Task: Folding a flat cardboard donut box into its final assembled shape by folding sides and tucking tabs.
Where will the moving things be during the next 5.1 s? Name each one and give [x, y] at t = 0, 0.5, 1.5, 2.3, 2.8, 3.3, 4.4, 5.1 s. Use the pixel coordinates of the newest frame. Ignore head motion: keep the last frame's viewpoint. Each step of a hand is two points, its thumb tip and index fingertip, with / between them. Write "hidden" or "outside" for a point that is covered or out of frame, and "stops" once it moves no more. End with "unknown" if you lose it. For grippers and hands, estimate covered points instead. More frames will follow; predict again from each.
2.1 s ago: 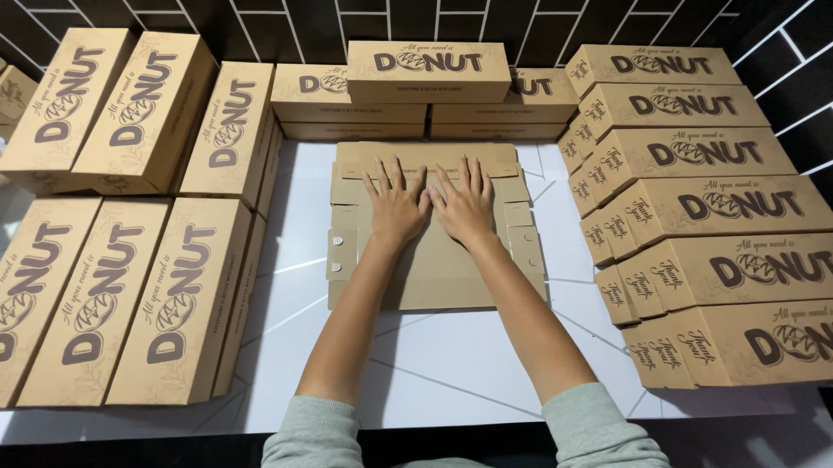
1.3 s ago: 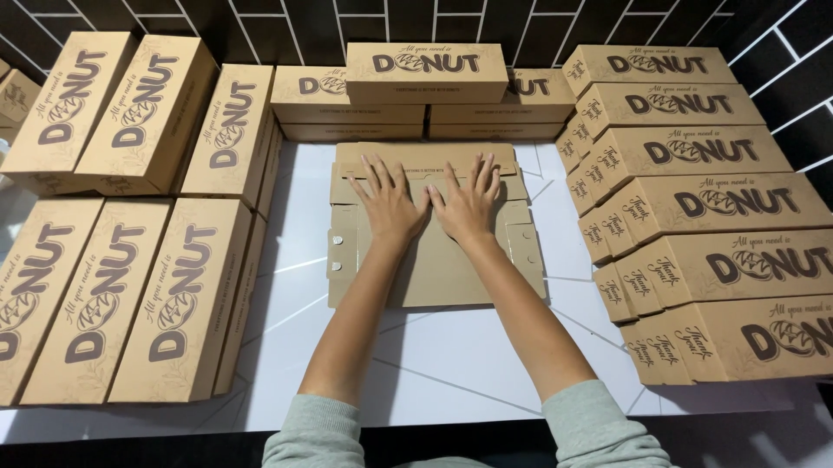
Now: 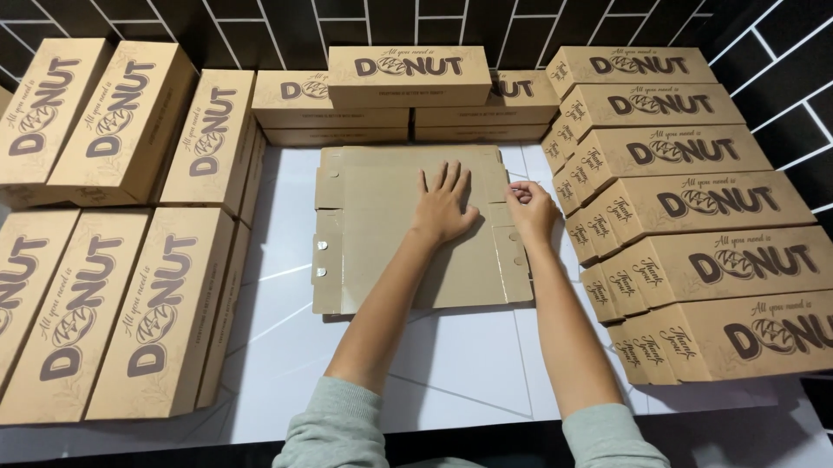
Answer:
left hand: [472, 212]/[469, 172] [474, 210]/[470, 170] [466, 192]/[469, 164] [472, 195]/[470, 173] [471, 198]/[467, 183] [351, 201]/[322, 180] [355, 209]/[342, 190] [392, 210]/[365, 185]
right hand: [506, 194]/[512, 191] [509, 184]/[512, 179] [482, 188]/[478, 198] [498, 193]/[479, 171] [499, 191]/[480, 167] [440, 183]/[441, 164] [383, 187]/[391, 161] [385, 187]/[389, 164]

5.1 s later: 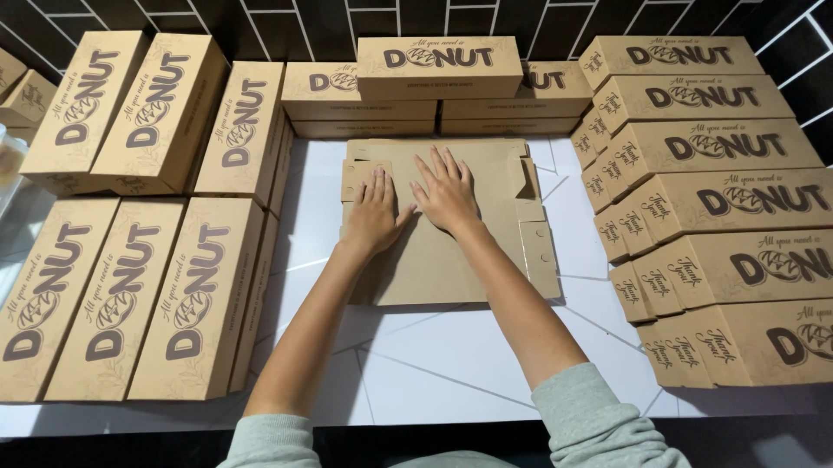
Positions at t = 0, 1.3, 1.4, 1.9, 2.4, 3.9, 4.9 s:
left hand: [417, 206]/[389, 180] [447, 243]/[445, 209] [482, 262]/[489, 225] [495, 249]/[494, 212] [505, 260]/[499, 225] [372, 281]/[336, 255] [397, 287]/[389, 257]
right hand: [410, 183]/[415, 159] [508, 240]/[506, 226] [543, 234]/[551, 214] [517, 250]/[512, 255] [515, 244]/[517, 241] [442, 247]/[443, 206] [407, 273]/[391, 254]

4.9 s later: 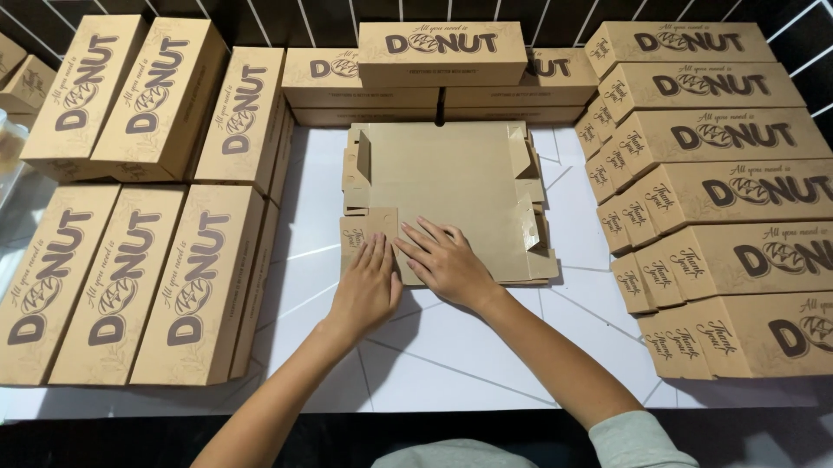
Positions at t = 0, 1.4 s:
left hand: [397, 275]/[390, 245] [419, 281]/[389, 247]
right hand: [408, 261]/[392, 242] [474, 275]/[471, 268]

